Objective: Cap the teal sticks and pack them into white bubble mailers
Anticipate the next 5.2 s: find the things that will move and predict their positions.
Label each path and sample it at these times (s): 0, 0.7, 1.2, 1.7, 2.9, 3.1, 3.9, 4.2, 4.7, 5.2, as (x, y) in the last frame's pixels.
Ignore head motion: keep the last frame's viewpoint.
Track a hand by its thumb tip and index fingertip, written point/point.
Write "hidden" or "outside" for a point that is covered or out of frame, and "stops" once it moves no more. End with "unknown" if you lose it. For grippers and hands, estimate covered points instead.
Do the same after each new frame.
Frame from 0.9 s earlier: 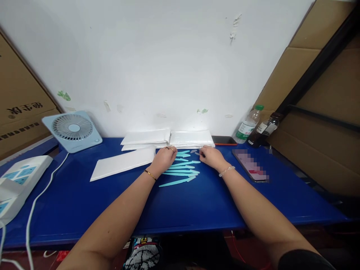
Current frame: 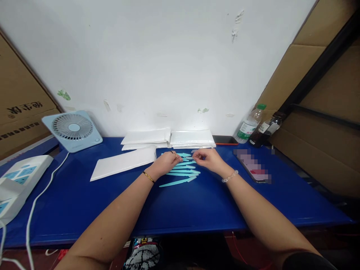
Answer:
left hand: (182, 159)/(179, 166) (177, 160)/(177, 159) (176, 160)/(175, 162) (178, 159)/(176, 160) (175, 158)/(174, 158) (175, 156)/(172, 159) (174, 156)/(173, 160) (174, 156)/(173, 160) (177, 160)/(177, 162) (173, 158)/(173, 159)
right hand: (196, 160)/(193, 161) (203, 153)/(203, 155) (200, 156)/(200, 157) (195, 158)/(197, 156) (206, 153)/(206, 154) (203, 156)/(201, 157) (195, 157)/(192, 157) (195, 158)/(191, 158) (193, 159)/(190, 160) (199, 155)/(196, 155)

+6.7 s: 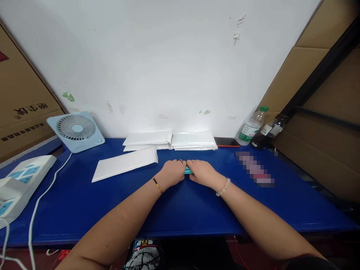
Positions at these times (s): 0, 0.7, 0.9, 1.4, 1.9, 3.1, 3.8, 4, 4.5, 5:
white bubble mailer: (125, 164) (125, 164) (125, 164) (131, 159) (164, 174) (162, 177) (156, 170) (159, 165) (164, 150) (180, 151)
bunch of teal sticks: (187, 170) (185, 164) (185, 168) (189, 165) (201, 169) (196, 176) (190, 158) (188, 153) hidden hidden
left hand: (183, 174)/(183, 169) (181, 168)/(180, 165) (181, 170)/(182, 168) (136, 162)/(143, 156) (175, 189)/(179, 156) (180, 191)/(188, 163) (180, 160)/(180, 161) (174, 149)/(175, 150) (152, 132)/(155, 130) (177, 156)/(181, 151)
right hand: (192, 174)/(189, 170) (189, 158)/(185, 149) (189, 170)/(186, 166) (192, 169)/(195, 170) (209, 182)/(212, 180) (205, 171)/(199, 161) (192, 151)/(181, 153) (200, 146)/(192, 143) (181, 136)/(190, 104) (189, 126)/(186, 112)

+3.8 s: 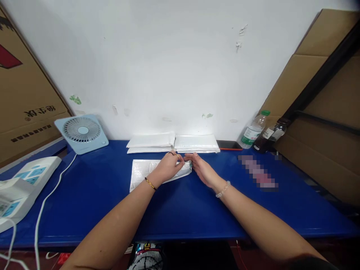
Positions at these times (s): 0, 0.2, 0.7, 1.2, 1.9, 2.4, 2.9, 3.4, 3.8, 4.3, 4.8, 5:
white bubble mailer: (160, 172) (164, 167) (170, 152) (186, 153) (196, 134) (198, 140) stops
white bubble mailer: (151, 140) (151, 140) (151, 140) (151, 140) (151, 140) (151, 140) (164, 145) (171, 149) (162, 147) (142, 139) (126, 169) (127, 167)
bunch of teal sticks: hidden hidden hidden hidden hidden hidden hidden (202, 166) (196, 166) (186, 169) (192, 172) (196, 170)
left hand: (184, 162)/(184, 163) (178, 151)/(179, 152) (159, 135)/(161, 133) (182, 159)/(186, 154) (160, 141)/(178, 145) (155, 146)/(159, 148) (149, 140)/(158, 141) (168, 140)/(160, 130) (157, 136)/(151, 129) (152, 131)/(144, 113) (168, 165)/(164, 150) (192, 185)/(186, 161)
right hand: (196, 153)/(184, 155) (204, 149)/(196, 145) (188, 139)/(197, 108) (197, 129)/(193, 115) (215, 130)/(216, 134) (182, 143)/(176, 135) (187, 148)/(179, 146) (200, 179)/(198, 154) (195, 168)/(193, 164) (196, 168)/(194, 165) (200, 162)/(197, 156) (209, 151)/(202, 152)

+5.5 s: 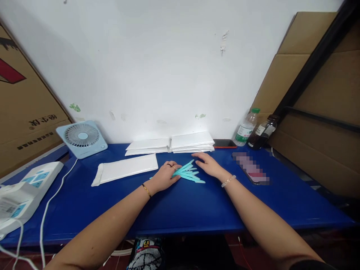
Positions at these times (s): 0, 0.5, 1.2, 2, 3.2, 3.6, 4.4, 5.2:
bunch of teal sticks: (187, 173) (182, 177) (178, 182) stops
left hand: (181, 176)/(184, 166) (172, 179)/(175, 165) (170, 185)/(169, 165) (177, 167)/(176, 158) (178, 170)/(176, 171) (177, 168)/(175, 165) (172, 161)/(171, 163) (175, 166)/(173, 167)
right hand: (197, 162)/(191, 157) (198, 164)/(196, 166) (209, 155)/(210, 156) (192, 155)/(193, 156) (190, 169)/(192, 169) (195, 162)/(195, 161) (196, 161)/(196, 161) (192, 165)/(197, 165)

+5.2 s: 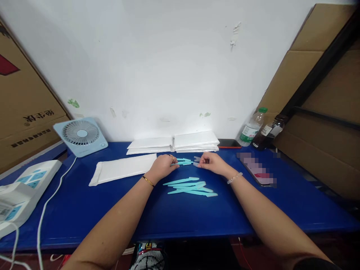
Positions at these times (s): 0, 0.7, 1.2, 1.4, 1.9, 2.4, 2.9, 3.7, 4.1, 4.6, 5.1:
left hand: (179, 166)/(176, 167) (181, 170)/(178, 172) (186, 185)/(183, 180) (184, 180)/(183, 179) (181, 167)/(179, 170) (178, 164)/(176, 162) (185, 184)/(183, 184) (182, 176)/(182, 177) (177, 166)/(176, 169) (184, 182)/(185, 178) (182, 171)/(181, 171)
right hand: (197, 166)/(202, 166) (197, 170)/(199, 171) (202, 184)/(201, 180) (200, 181)/(200, 179) (200, 168)/(199, 168) (200, 160)/(199, 159) (202, 185)/(201, 184) (198, 175)/(198, 176) (202, 166)/(202, 168) (202, 174)/(203, 174) (199, 173)/(200, 172)

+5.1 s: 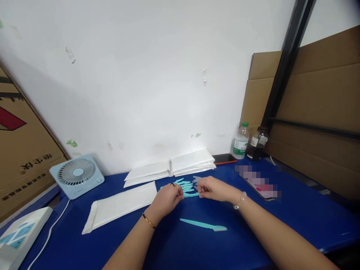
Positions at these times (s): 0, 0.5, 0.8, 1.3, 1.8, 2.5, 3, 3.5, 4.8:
bunch of teal sticks: (182, 187) (182, 187) (182, 187) (182, 187) (182, 187) (184, 190) (187, 199) (186, 203) (186, 203)
left hand: (183, 198)/(182, 198) (178, 192)/(177, 188) (195, 217)/(194, 216) (190, 211)/(187, 210) (179, 202)/(177, 205) (187, 201)/(184, 184) (186, 207)/(190, 197) (182, 197)/(182, 200) (181, 191)/(181, 187)
right hand: (201, 197)/(202, 197) (205, 182)/(205, 183) (205, 184)/(205, 186) (205, 207)/(205, 204) (204, 191)/(207, 190) (200, 186)/(193, 177) (203, 179)/(195, 177) (205, 185)/(201, 185) (203, 185)/(201, 186)

